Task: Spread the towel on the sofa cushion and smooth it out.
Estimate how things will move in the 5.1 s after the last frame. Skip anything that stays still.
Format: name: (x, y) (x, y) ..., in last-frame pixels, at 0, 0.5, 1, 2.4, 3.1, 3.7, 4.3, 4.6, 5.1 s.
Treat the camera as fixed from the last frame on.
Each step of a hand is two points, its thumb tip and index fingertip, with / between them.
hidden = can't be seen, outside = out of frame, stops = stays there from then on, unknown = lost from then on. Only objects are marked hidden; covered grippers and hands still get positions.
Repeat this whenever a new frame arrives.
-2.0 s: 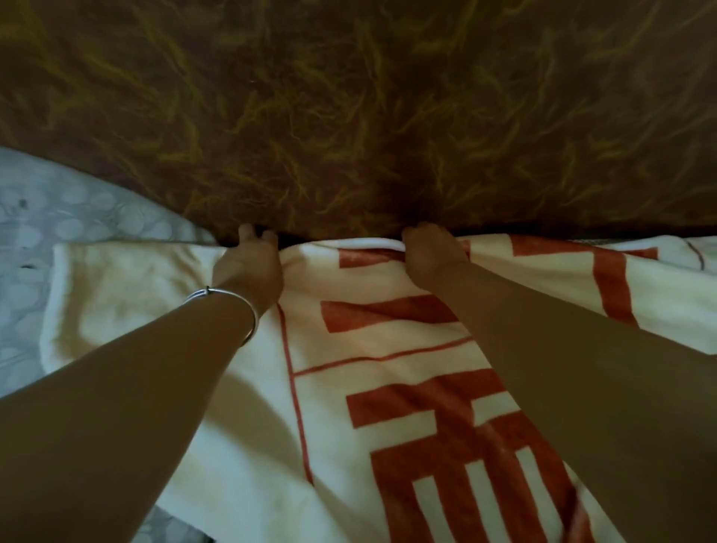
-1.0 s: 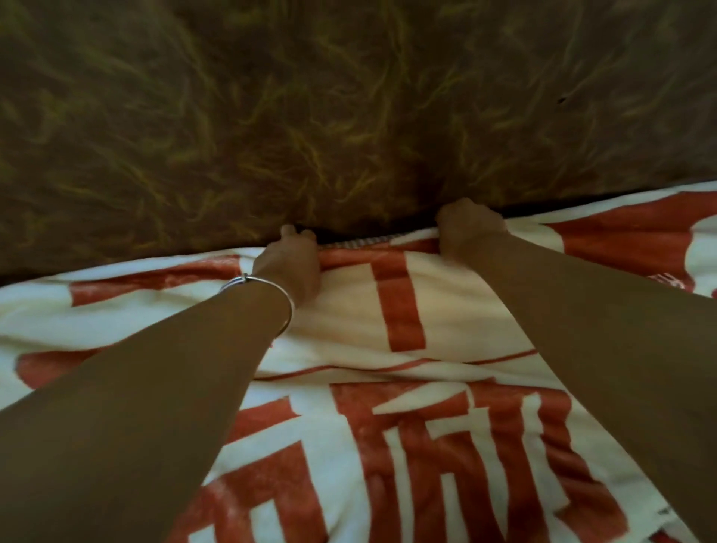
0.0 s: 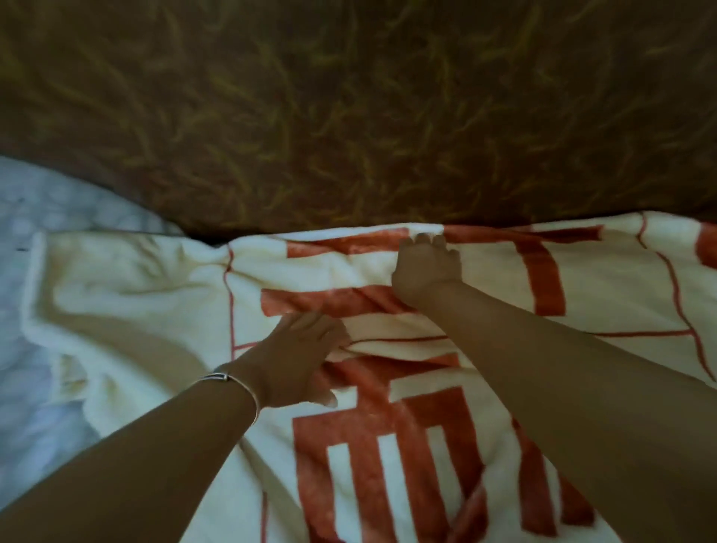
cream towel with red lettering: (437, 392) (354, 406) (318, 415) (359, 452) outside outside outside outside outside
left hand: (342, 390)/(345, 343) (195, 417)/(220, 419) (150, 403)/(172, 391) (165, 511)/(165, 483) outside outside outside outside outside
right hand: (404, 263)/(409, 238) (265, 299)/(295, 281) (255, 298)/(259, 297) (245, 409)/(254, 381) outside outside outside outside outside

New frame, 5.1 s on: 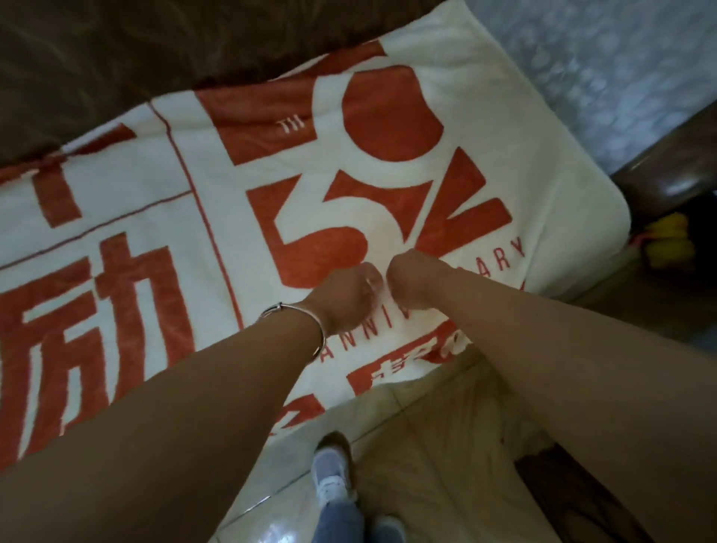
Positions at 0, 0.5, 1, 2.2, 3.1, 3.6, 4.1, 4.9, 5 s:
cream towel with red lettering: (235, 274) (347, 188) (466, 119) (413, 164) (390, 153) (403, 131) (399, 145) (318, 156) (280, 186)
left hand: (364, 293)/(381, 288) (451, 203)/(456, 194) (584, 144)/(601, 144) (419, 75)/(421, 67) (358, 52)/(354, 44) (398, 44)/(393, 35) (405, 48)/(398, 37) (387, 84)/(367, 77) (337, 105)/(313, 95)
right hand: (404, 282)/(400, 288) (503, 200)/(491, 199) (617, 183)/(610, 188) (493, 71)/(486, 76) (414, 17)/(413, 17) unknown

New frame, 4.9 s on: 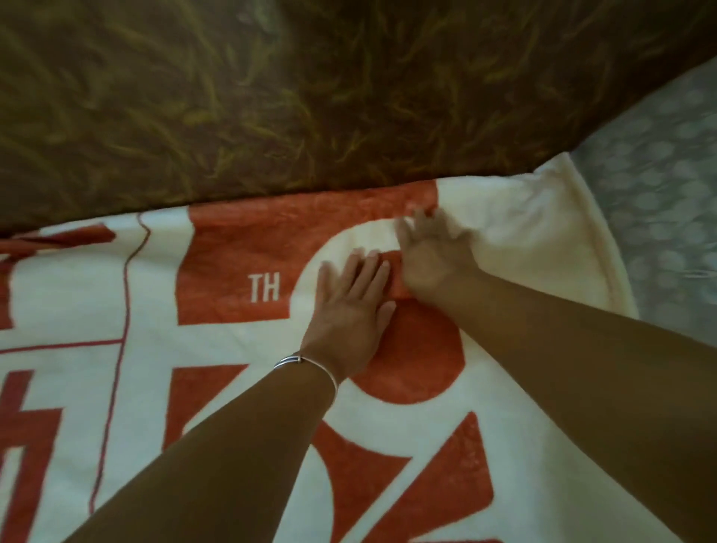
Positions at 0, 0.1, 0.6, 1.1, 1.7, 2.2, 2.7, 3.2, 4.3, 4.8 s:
cream towel with red lettering: (269, 358) (206, 383) (41, 446) outside outside outside outside outside outside outside
left hand: (394, 298)/(385, 255) (323, 294)/(306, 259) outside outside outside outside outside outside outside outside
right hand: (409, 247)/(406, 207) (405, 250)/(421, 213) (48, 335)/(73, 319) outside outside outside outside outside unknown

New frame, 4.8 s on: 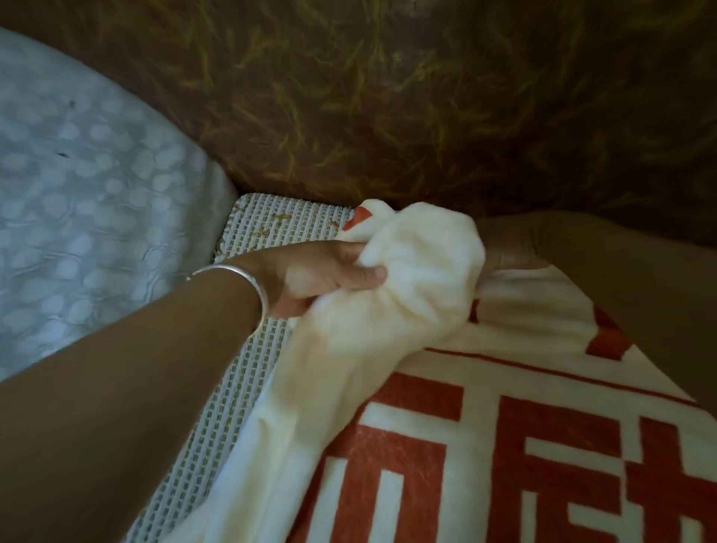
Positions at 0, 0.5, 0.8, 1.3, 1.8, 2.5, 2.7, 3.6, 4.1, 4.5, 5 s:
cream towel with red lettering: (482, 409) (478, 404) (478, 401) (472, 402) (345, 383) (316, 395) (312, 414) (348, 514) (362, 506) (355, 525) (365, 490)
left hand: (394, 279)/(414, 271) (328, 258)/(321, 244) (330, 233)/(325, 202) (337, 267)/(344, 235) (195, 244)/(242, 266) (190, 299)/(217, 319) (175, 350)/(197, 365) outside outside outside outside

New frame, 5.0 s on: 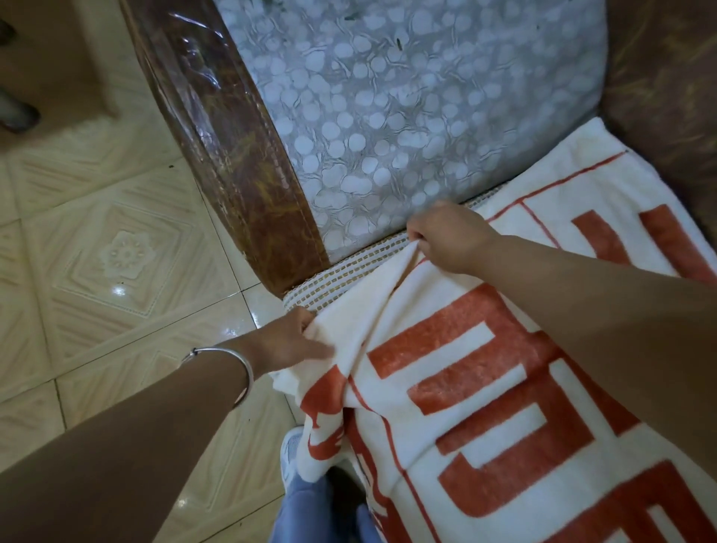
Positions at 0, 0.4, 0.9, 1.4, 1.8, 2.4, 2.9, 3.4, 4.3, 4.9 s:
cream towel with red lettering: (543, 397) (527, 391) (521, 396) (523, 393) (536, 387) (518, 354) (526, 348) (527, 339) (591, 424) outside
left hand: (331, 350)/(319, 332) (256, 324)/(266, 315) (298, 331)/(294, 336) (272, 301)/(271, 305) (347, 260)/(357, 255) (450, 203)/(440, 209) (490, 187)/(477, 199) (480, 161)/(489, 157) (563, 248)/(623, 224) (638, 377)/(711, 361)
right hand: (423, 236)/(415, 235) (422, 212)/(414, 207) (406, 231)/(400, 227) (418, 207)/(405, 199) (480, 187)/(466, 182) (529, 156)/(521, 151) (590, 141)/(609, 114) (609, 118)/(617, 113) (618, 254)/(636, 231) outside

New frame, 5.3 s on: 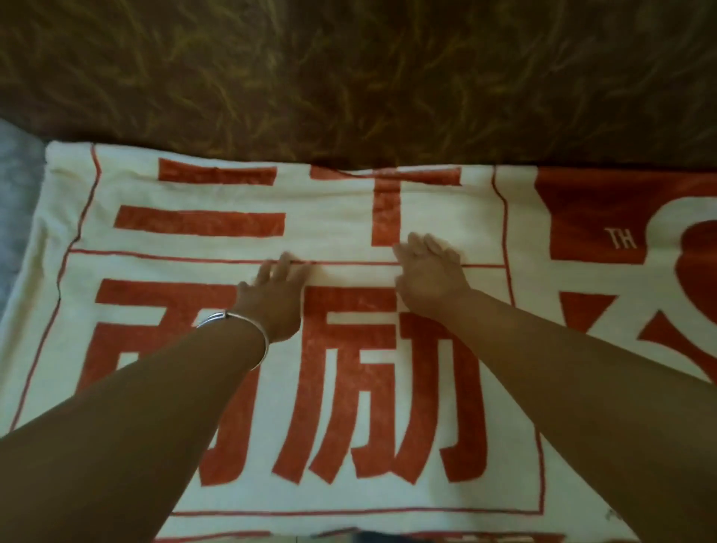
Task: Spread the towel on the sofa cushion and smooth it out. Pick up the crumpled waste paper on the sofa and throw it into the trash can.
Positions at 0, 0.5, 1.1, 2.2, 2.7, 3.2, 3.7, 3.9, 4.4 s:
cream towel with red lettering: (431, 353) (450, 352) (450, 352) (450, 352) (450, 352) (450, 352) (450, 352) hidden hidden
left hand: (283, 304)/(308, 258) (236, 484)/(273, 421) outside unknown
right hand: (401, 272)/(394, 238) (427, 409)/(414, 351) outside/(551, 506) unknown

